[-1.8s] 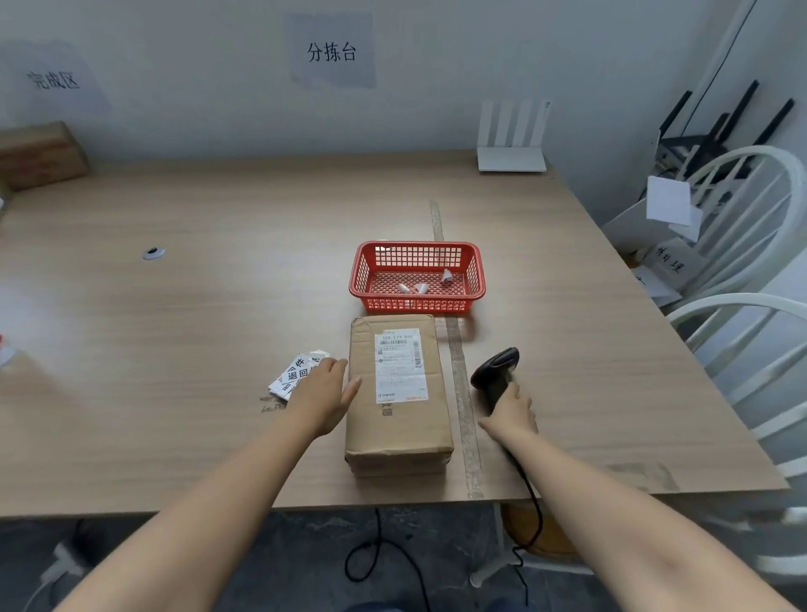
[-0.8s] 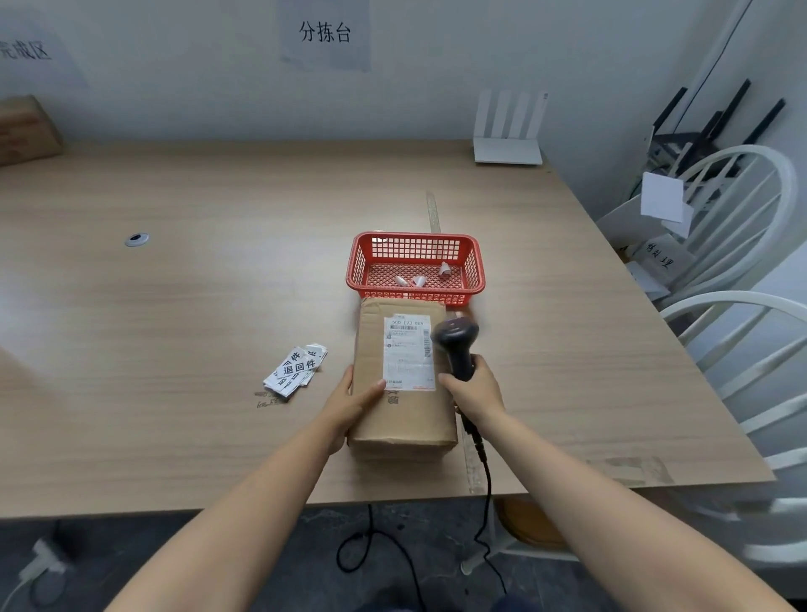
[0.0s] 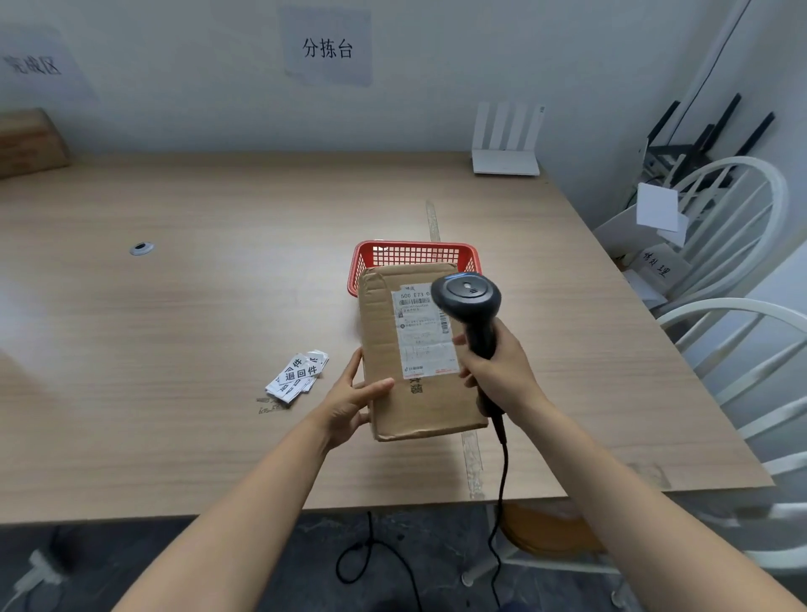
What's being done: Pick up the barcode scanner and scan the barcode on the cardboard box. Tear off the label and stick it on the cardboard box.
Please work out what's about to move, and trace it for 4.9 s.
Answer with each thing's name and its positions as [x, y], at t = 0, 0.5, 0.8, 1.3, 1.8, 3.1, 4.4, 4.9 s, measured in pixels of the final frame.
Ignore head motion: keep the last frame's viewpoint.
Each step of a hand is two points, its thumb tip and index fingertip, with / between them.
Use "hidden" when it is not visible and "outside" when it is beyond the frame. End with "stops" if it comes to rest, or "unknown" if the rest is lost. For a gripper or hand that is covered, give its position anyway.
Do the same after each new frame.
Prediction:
black barcode scanner: [478, 331] [470, 356] [473, 358] [474, 358] [497, 362] [489, 399] [493, 366] [493, 366]
cardboard box with shipping label: [420, 352] [418, 345] [418, 351] [417, 363] [423, 382] stops
stack of white printed labels: [296, 377] [296, 377] [296, 377] [296, 377] [296, 377] [288, 366] [280, 361] hidden
white return label sticker: hidden hidden hidden hidden hidden [298, 371] [302, 366] [323, 306]
left hand: [395, 386]/[380, 345] [403, 379]/[389, 338] [405, 382]/[390, 342] [404, 381]/[398, 363] [402, 390]/[395, 381] [287, 385]/[281, 375] [289, 366]/[286, 358] [320, 305]/[317, 303]
right hand: [460, 352]/[459, 331] [445, 370]/[449, 360] [448, 371]/[449, 361] [450, 372]/[452, 361] [472, 374]/[478, 365] [492, 386]/[511, 372] [319, 354]/[318, 350] [326, 306]/[329, 302]

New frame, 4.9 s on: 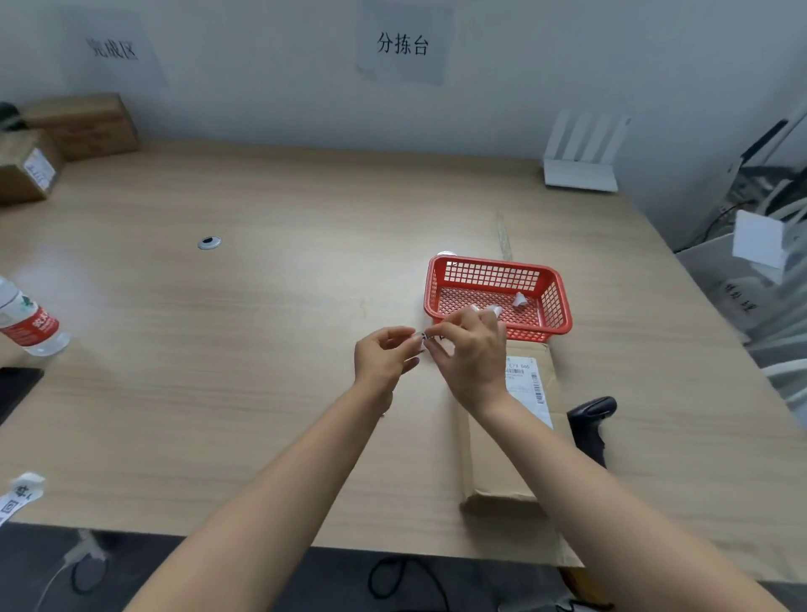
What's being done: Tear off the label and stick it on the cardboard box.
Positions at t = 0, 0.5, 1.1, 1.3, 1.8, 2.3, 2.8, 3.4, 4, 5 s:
white return label sticker: [424, 337] [472, 325] [483, 322] [490, 324] [509, 322] [523, 323] [531, 326] [535, 328] [526, 336] [535, 339]
left hand: [421, 336]/[418, 333] [458, 336]/[462, 329] [478, 325]/[485, 324] [482, 325]/[490, 326] [499, 325]/[508, 331] [516, 327]/[525, 333] [521, 330]/[528, 337] [522, 334]/[534, 342] [519, 340]/[522, 344] [527, 340]/[544, 350]
right hand: [428, 338]/[432, 333] [461, 336]/[460, 332] [483, 324]/[482, 323] [489, 329]/[488, 326] [500, 333]/[498, 330] [515, 334]/[514, 327] [524, 337]/[521, 332] [527, 344]/[524, 338] [527, 340]/[523, 336] [534, 332]/[537, 339]

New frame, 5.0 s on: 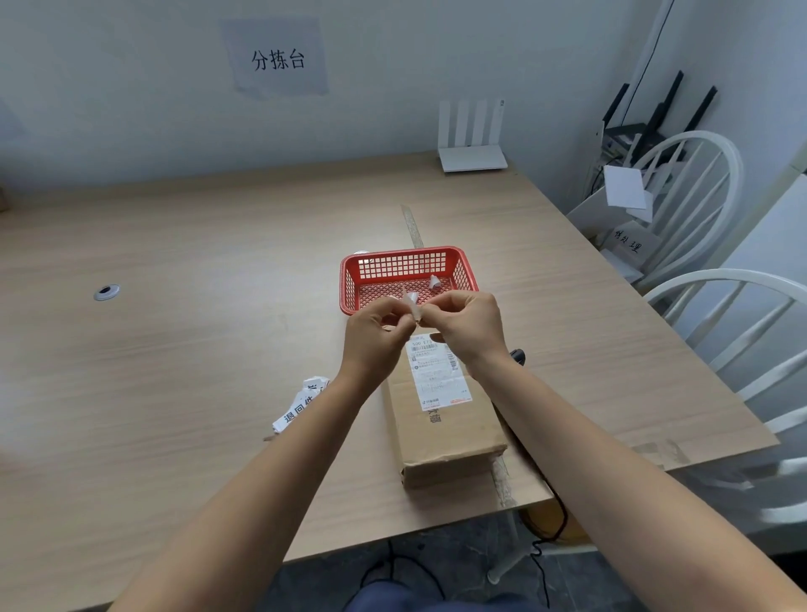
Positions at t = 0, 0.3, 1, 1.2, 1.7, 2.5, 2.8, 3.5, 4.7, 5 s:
white return label sticker: [415, 310] [413, 309] [409, 340] [400, 339] [426, 269] [461, 255] [454, 263] [425, 310] [420, 330] [421, 329]
white label backing paper: hidden hidden hidden hidden [400, 304] [389, 287] [389, 289] stops
left hand: [411, 313]/[422, 318] [408, 309]/[415, 313] [393, 336]/[393, 345] [393, 333]/[394, 342] [385, 306]/[392, 310] [398, 265]/[389, 260] [409, 251]/[417, 262] [409, 306]/[411, 309] [410, 323]/[390, 319] [384, 325]/[370, 325]
right hand: [414, 305]/[417, 311] [417, 307]/[409, 298] [390, 335]/[393, 329] [394, 331]/[396, 328] [425, 261]/[431, 258] [449, 241]/[446, 233] [443, 250]/[436, 246] [432, 307]/[438, 300] [429, 322]/[440, 308] [452, 317]/[458, 311]

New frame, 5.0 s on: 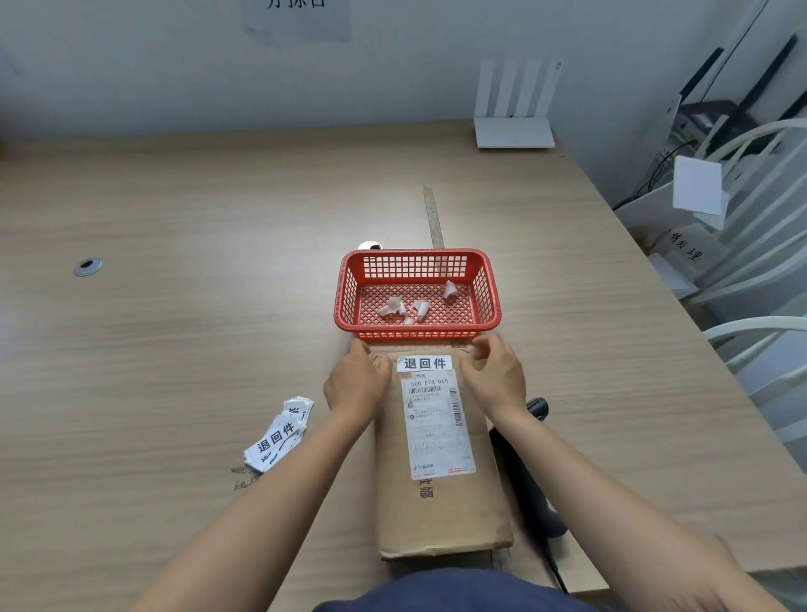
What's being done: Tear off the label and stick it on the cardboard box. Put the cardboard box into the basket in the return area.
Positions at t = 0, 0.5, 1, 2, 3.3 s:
cardboard box with shipping label: [440, 449] [436, 449] [478, 457] outside outside
white return label sticker: [425, 363] [424, 363] [508, 340] outside outside
left hand: [379, 355]/[365, 350] [412, 470]/[393, 433] [444, 509]/[422, 391] outside outside
right hand: [464, 354]/[472, 344] [458, 458]/[473, 418] [513, 494]/[557, 443] outside outside

